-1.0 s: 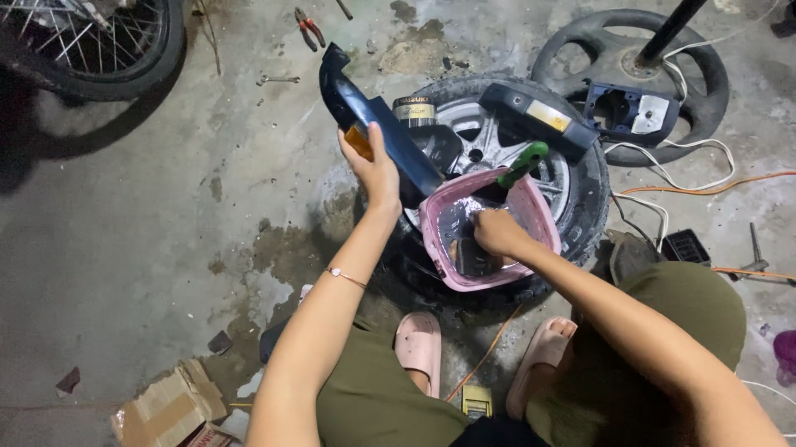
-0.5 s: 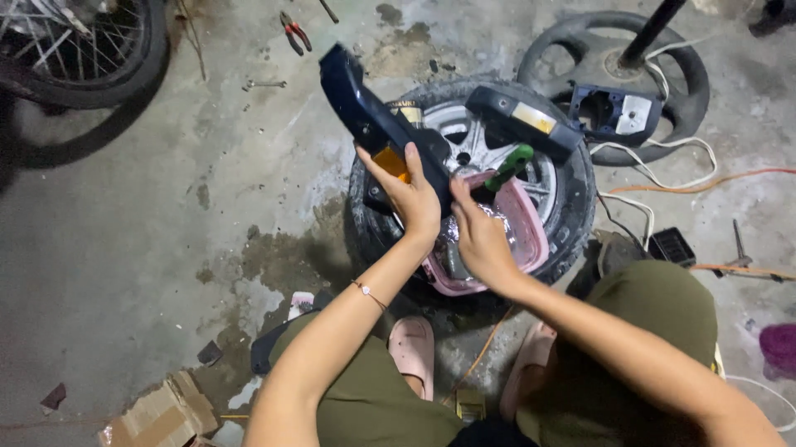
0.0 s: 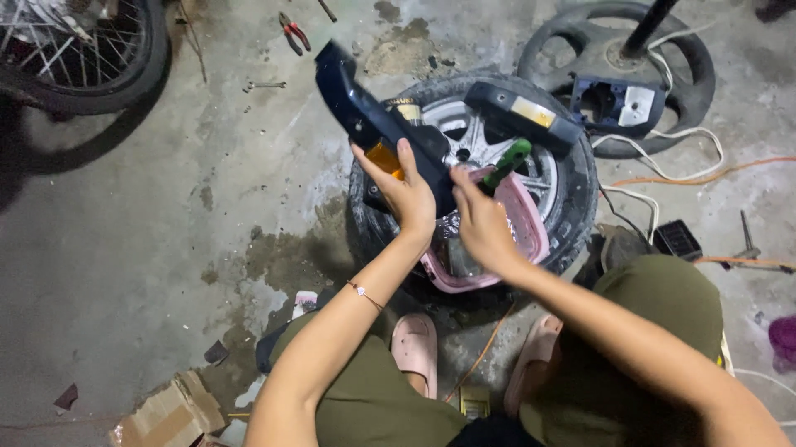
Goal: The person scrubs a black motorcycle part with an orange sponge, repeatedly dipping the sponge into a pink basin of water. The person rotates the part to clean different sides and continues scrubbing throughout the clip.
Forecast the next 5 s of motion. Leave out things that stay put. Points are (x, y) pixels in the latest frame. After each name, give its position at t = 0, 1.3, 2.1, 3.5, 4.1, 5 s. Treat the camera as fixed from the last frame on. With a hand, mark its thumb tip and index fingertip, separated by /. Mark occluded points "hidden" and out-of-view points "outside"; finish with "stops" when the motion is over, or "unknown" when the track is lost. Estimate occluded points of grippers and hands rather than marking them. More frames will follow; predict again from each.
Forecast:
black motorcycle part with orange reflector: (383, 129) (367, 145) (382, 143) (394, 163) (371, 174) (372, 176)
small orange sponge: hidden hidden (459, 170) (430, 188) (448, 182) (469, 174)
left hand: (405, 144)/(350, 145) (408, 135)/(372, 163) (424, 133)/(396, 162) (382, 123)/(393, 144) (375, 145)/(369, 166) (352, 128)/(346, 160)
right hand: (455, 193)/(447, 172) (493, 168)/(484, 147) (461, 200)/(454, 173) (435, 219)/(426, 190) (444, 222)/(449, 219) (471, 188)/(478, 196)

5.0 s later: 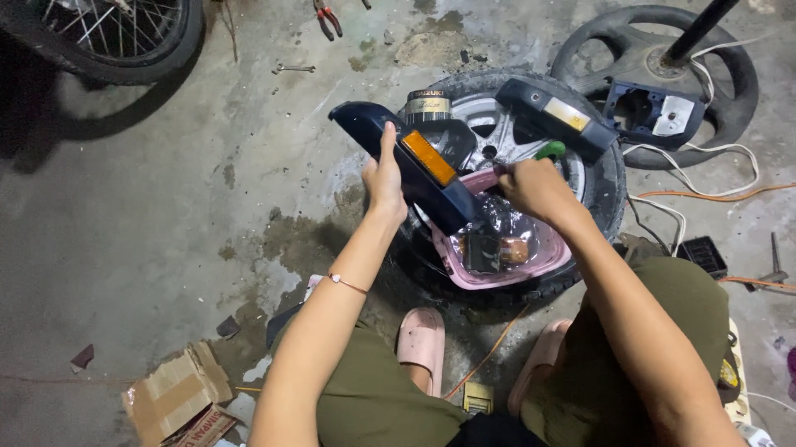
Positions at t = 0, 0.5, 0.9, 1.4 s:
black motorcycle part with orange reflector: (408, 164) (400, 138) (410, 135) (379, 154)
left hand: (396, 115)/(383, 148) (411, 124)/(402, 132) (427, 133)/(414, 142) (378, 125)/(374, 139)
right hand: (503, 185)/(508, 194) (469, 220)/(464, 195) (470, 209)/(463, 184) (476, 231)/(491, 235)

